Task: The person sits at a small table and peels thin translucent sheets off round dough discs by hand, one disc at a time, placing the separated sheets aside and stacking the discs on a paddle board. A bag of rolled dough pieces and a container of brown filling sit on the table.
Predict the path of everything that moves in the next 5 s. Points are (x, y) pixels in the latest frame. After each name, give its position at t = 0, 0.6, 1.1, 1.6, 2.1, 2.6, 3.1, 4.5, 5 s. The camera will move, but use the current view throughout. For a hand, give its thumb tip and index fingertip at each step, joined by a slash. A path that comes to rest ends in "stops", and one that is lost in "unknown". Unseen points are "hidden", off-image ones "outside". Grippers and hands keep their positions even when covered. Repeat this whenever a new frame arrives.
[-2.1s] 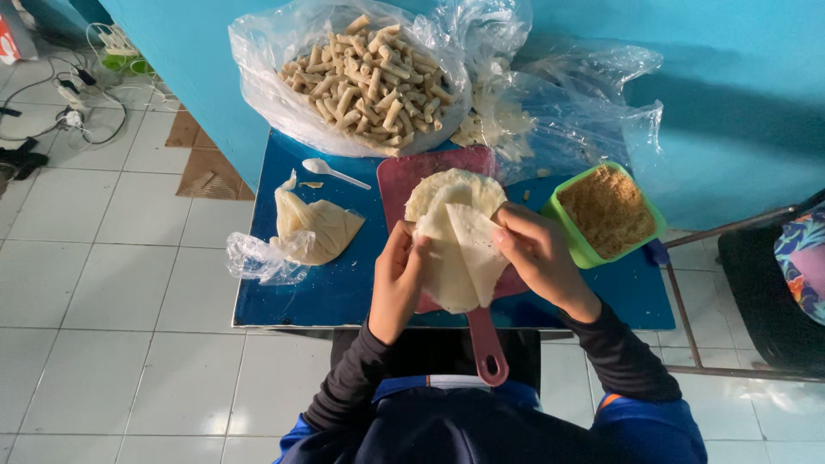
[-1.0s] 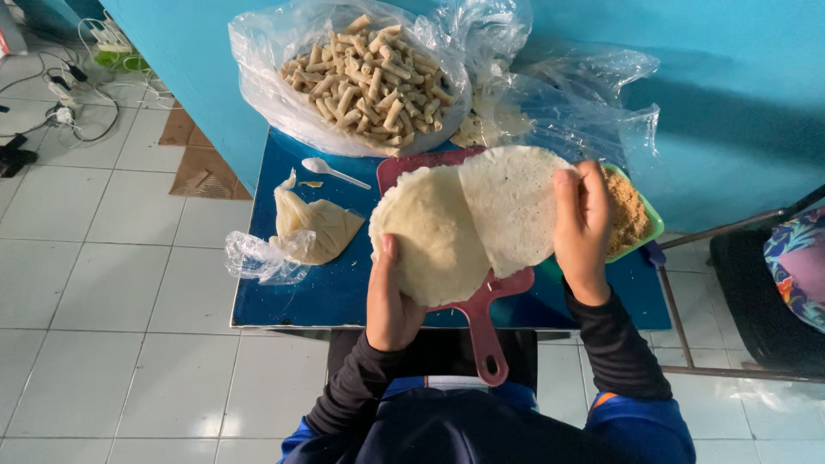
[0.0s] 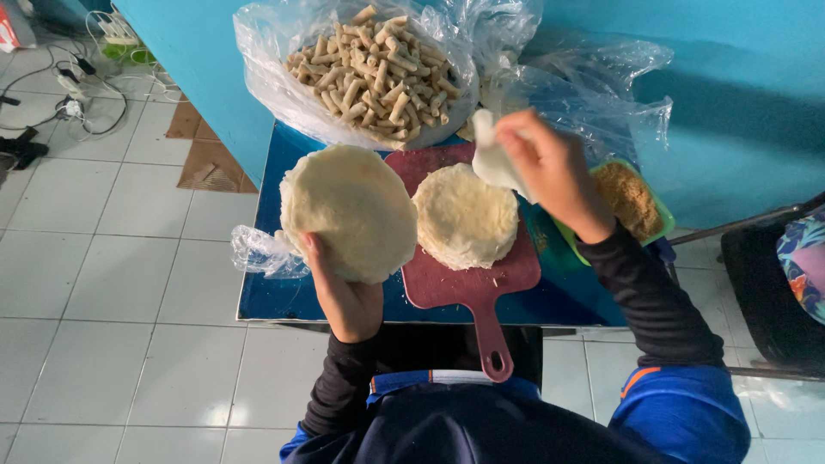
small stack of pale dough discs: (348, 214) (355, 220) (403, 225) (423, 223) (420, 220) (414, 223) (408, 227) (420, 238) (435, 256)
thin translucent dough sheet: (499, 157) (460, 216) (462, 205) stops
thin translucent dough sheet: hidden hidden hidden hidden hidden hidden hidden (433, 241) (451, 251)
left hand: (305, 243)/(319, 207) (319, 245)/(337, 211) (382, 241)/(403, 208) (439, 261)/(415, 201) (443, 262)/(411, 199) (437, 264)/(400, 204) (429, 268)/(391, 210) (430, 274)/(403, 215) (427, 289)/(414, 229)
right hand: (505, 138)/(503, 129) (455, 255)/(452, 243) (439, 282)/(437, 255) (451, 256)/(453, 241) (452, 250)/(455, 239) (452, 257)/(455, 245) (447, 262)/(450, 248) (452, 225)/(433, 214) (436, 220)/(451, 203)

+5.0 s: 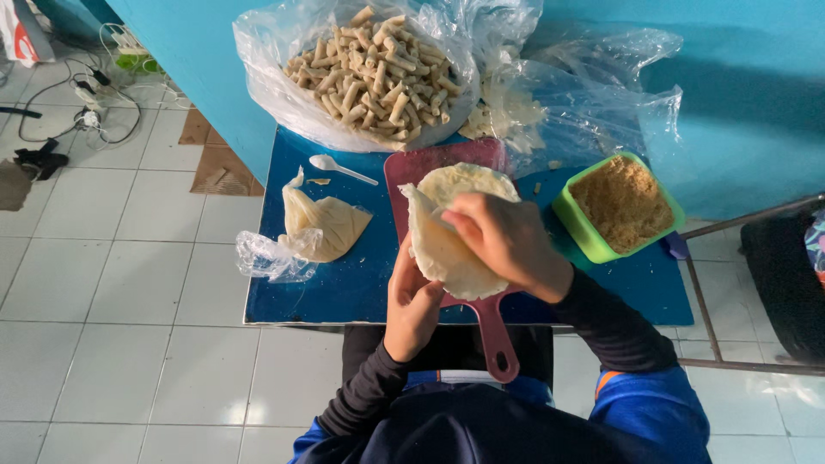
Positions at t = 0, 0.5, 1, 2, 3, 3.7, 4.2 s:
small stack of pale dough discs: (446, 253) (434, 252) (377, 269) (377, 266) (403, 246) (431, 244) (431, 242)
thin translucent dough sheet: (462, 247) (450, 233) (501, 189) (465, 218) (468, 211) stops
left hand: (438, 287)/(425, 227) (439, 263)/(417, 223) (355, 267)/(354, 237) (354, 263)/(356, 235) (402, 257)/(383, 215) (417, 267)/(418, 251) (422, 266)/(422, 255)
right hand: (446, 217)/(460, 199) (439, 224)/(447, 208) (520, 143)/(528, 146) (454, 251)/(452, 240) (436, 297)/(435, 275) (435, 293)/(442, 251) (443, 279)/(448, 260)

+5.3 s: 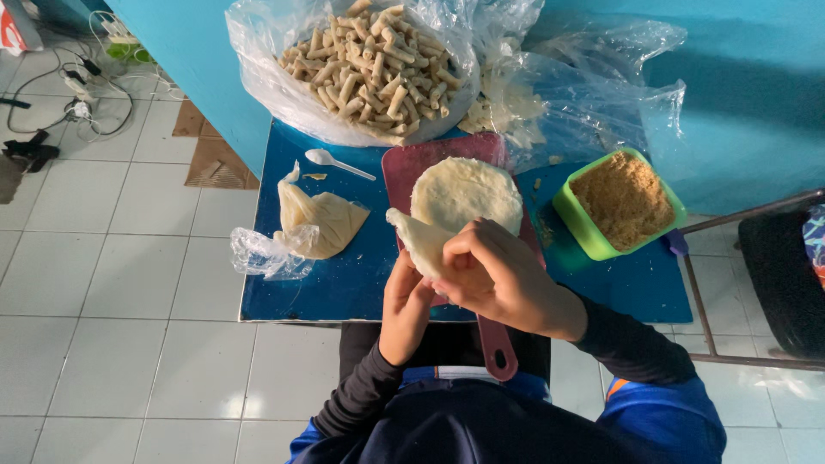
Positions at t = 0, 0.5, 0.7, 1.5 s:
left hand: (432, 278)/(436, 252) (435, 277)/(445, 260) stops
right hand: (436, 285)/(450, 260) (447, 286)/(454, 266) (447, 272)/(453, 259) (457, 257)/(465, 245)

